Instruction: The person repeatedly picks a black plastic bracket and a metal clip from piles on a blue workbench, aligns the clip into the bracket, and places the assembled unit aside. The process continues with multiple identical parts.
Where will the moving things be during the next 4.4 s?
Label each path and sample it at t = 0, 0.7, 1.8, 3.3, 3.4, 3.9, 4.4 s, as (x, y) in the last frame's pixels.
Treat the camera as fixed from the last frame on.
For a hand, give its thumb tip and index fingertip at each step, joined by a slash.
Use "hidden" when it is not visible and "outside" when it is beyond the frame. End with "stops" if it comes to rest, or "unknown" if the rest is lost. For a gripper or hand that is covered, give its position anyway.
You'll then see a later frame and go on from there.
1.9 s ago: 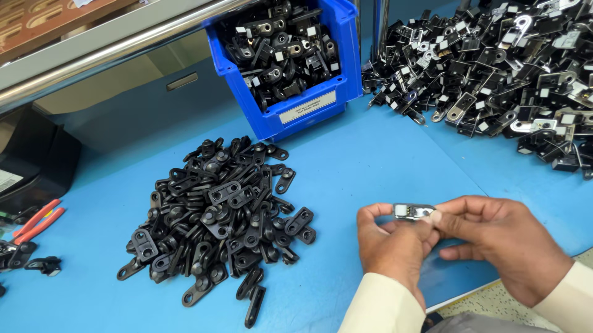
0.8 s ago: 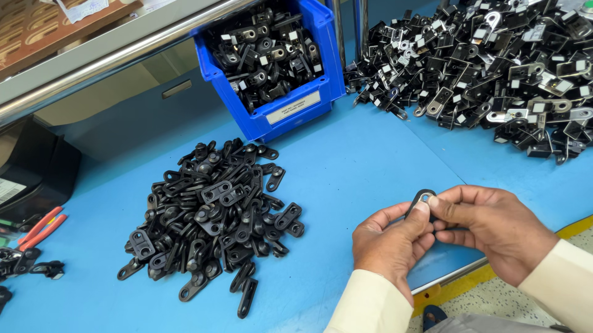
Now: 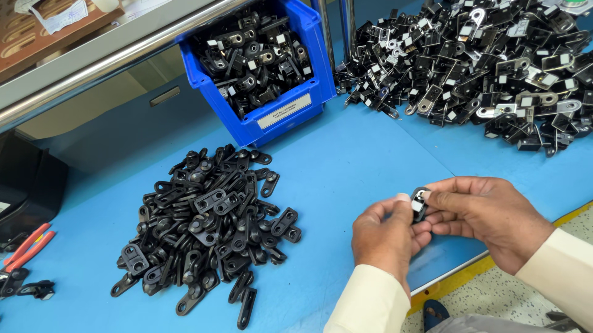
black plastic bracket: (284, 221) (294, 208) (350, 213) (385, 219) (391, 217) (393, 217) hidden
metal clip with white-tipped switch: hidden hidden (404, 163) (405, 184) (399, 192) (391, 208) (390, 206)
left hand: (401, 196)/(413, 207) (279, 219)/(281, 206) (335, 208)/(330, 207) (357, 208)/(360, 213) (363, 206)/(366, 212) (373, 204)/(373, 207) (381, 208)/(372, 202)
right hand: (429, 193)/(426, 199) (451, 278)/(453, 276) (422, 159)/(418, 156) (410, 196)/(412, 176) (405, 203)/(404, 184) (394, 218)/(390, 199) (397, 212)/(385, 198)

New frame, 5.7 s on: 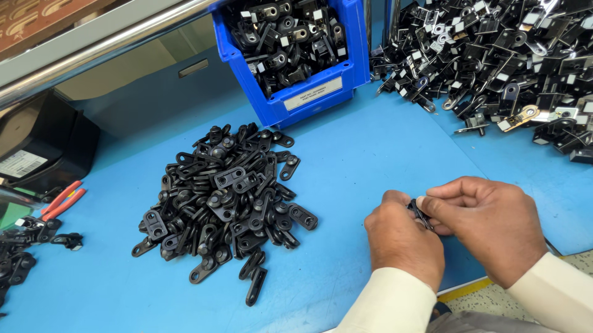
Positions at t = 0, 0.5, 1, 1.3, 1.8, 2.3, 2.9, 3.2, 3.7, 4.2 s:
black plastic bracket: (420, 215) (420, 207) (435, 216) (433, 221) (439, 222) (438, 217) (435, 219) (439, 231) (428, 225) (447, 225)
metal clip with white-tipped switch: (420, 214) (427, 209) (438, 223) (440, 225) (437, 226) (439, 220) (442, 221) (445, 230) (434, 226) (446, 227)
left hand: (425, 220)/(406, 201) (426, 223)/(413, 202) (420, 232)/(425, 201) (412, 230)/(421, 213) (420, 225)/(428, 218) (416, 215)/(424, 197) (434, 234)/(430, 210) (428, 237)/(422, 215) (439, 241)/(424, 213) (459, 243)/(447, 209)
right hand: (429, 203)/(430, 203) (445, 219)/(442, 226) (452, 192)/(441, 204) (451, 206)/(442, 210) (454, 208)/(439, 216) (468, 197)/(451, 215) (451, 223)/(451, 211) (448, 226)/(454, 216) (457, 215)/(455, 219) (462, 228)/(461, 245)

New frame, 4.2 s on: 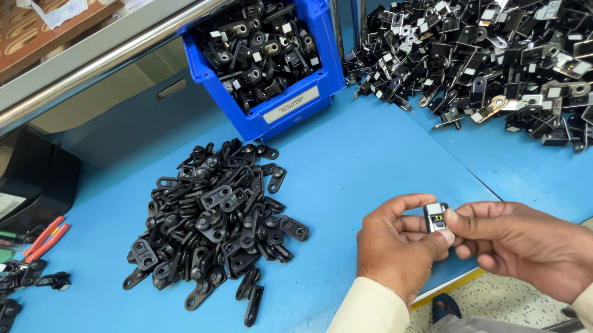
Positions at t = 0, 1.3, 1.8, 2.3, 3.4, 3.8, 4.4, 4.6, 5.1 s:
black plastic bracket: (436, 218) (420, 212) (365, 204) (409, 200) (418, 201) (420, 193) (423, 194) (401, 194) (426, 205)
metal clip with white-tipped switch: (435, 220) (423, 214) (367, 203) (414, 202) (425, 203) (427, 196) (424, 198) (399, 199) (423, 201)
left hand: (448, 236)/(433, 203) (430, 229)/(412, 202) (383, 191)/(370, 183) (420, 214)/(407, 187) (428, 189)/(421, 185) (429, 190)/(416, 184) (437, 193)/(418, 188) (419, 191)/(398, 186) (413, 203)/(410, 199)
right hand: (451, 219)/(452, 235) (451, 222)/(440, 226) (457, 198)/(449, 209) (435, 203)/(427, 213) (450, 199)/(445, 208) (456, 198)/(450, 189) (452, 199)/(439, 207) (448, 212)/(441, 213) (451, 189)/(443, 194)

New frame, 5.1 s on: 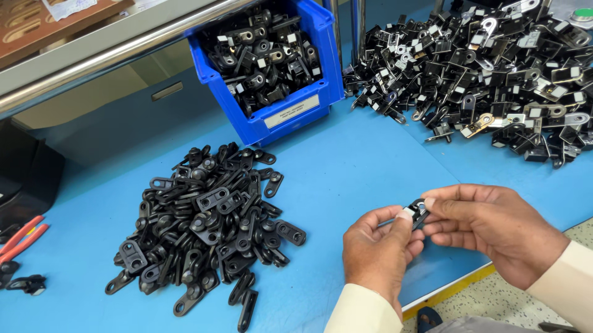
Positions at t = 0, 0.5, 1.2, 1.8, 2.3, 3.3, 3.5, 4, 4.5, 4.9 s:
black plastic bracket: (291, 233) (291, 233) (291, 233) (315, 212) (367, 232) (375, 236) (380, 234) (392, 230) (411, 232) (405, 224)
metal clip with white-tipped switch: hidden hidden hidden hidden (463, 158) (476, 145) (454, 166) (429, 193) (414, 217) (411, 225)
left hand: (406, 212)/(402, 209) (413, 234)/(406, 214) (319, 249)/(316, 233) (317, 219)/(308, 210) (361, 226)/(356, 223) (364, 228)/(359, 227) (367, 226)/(366, 227) (375, 220)/(376, 225) (396, 220)/(393, 234) (401, 230)/(392, 226)
right hand: (440, 201)/(432, 206) (435, 209)/(428, 214) (449, 296)/(448, 299) (458, 143)/(455, 124) (470, 178)/(484, 177) (477, 155)/(483, 135) (452, 177)/(454, 155) (431, 204)/(435, 187) (422, 230)/(424, 209) (419, 237)/(410, 215)

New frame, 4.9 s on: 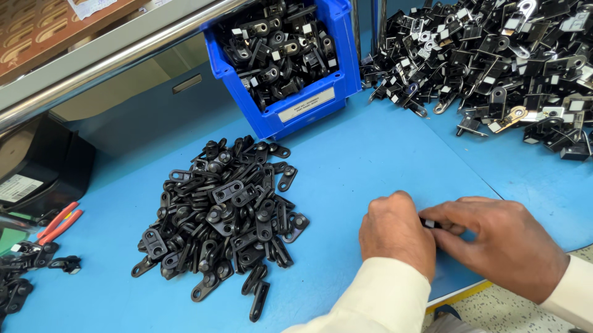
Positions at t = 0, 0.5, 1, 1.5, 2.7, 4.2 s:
black plastic bracket: (423, 222) (417, 213) (415, 213) (415, 215) (373, 205) (358, 196)
metal clip with white-tipped switch: (430, 223) (422, 211) (417, 215) (416, 216) (373, 204) (361, 196)
left hand: (419, 228)/(409, 223) (424, 220)/(415, 201) (416, 225)/(401, 206) (424, 226)/(408, 198) (381, 212)/(361, 199) (354, 197)/(342, 195)
right hand: (437, 235)/(429, 212) (441, 212)/(437, 206) (430, 207)/(428, 206) (428, 209)/(432, 223) (403, 209)/(399, 208) (383, 189)/(377, 185)

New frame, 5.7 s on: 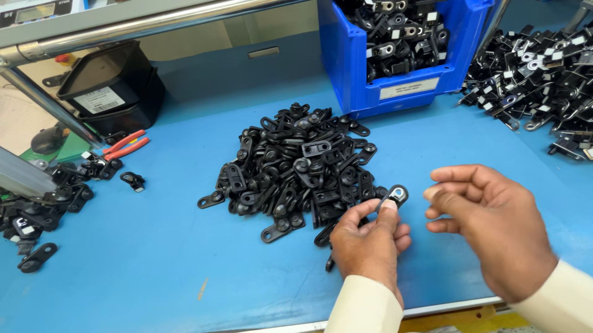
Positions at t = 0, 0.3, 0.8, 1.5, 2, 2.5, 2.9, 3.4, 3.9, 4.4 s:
black plastic bracket: (393, 199) (407, 207) (398, 201) (436, 217) hidden hidden hidden hidden hidden hidden
metal clip with white-tipped switch: (394, 198) (407, 208) (401, 200) (440, 214) hidden hidden hidden hidden hidden hidden
black plastic bracket: hidden hidden hidden hidden hidden hidden hidden (391, 180) (428, 230) (426, 217)
metal clip with white-tipped switch: hidden hidden hidden hidden hidden hidden (486, 195) (483, 210) (492, 225) (496, 224)
left hand: (388, 201)/(383, 205) (398, 213)/(396, 212) (397, 201)/(386, 201) (432, 221)/(432, 213) (415, 269)/(416, 263) (408, 265)/(410, 257) (373, 208)/(366, 198) (401, 192)/(386, 157) (430, 220)/(407, 222) (431, 221)/(419, 205)
right hand: (438, 193)/(431, 183) (418, 205)/(413, 215) (441, 209)/(429, 209) (459, 210)/(442, 208) (452, 295)/(433, 277) (493, 218)/(483, 200) (485, 194)/(483, 180) (494, 222)/(487, 204) (493, 242)/(490, 217) (495, 236)/(494, 219)

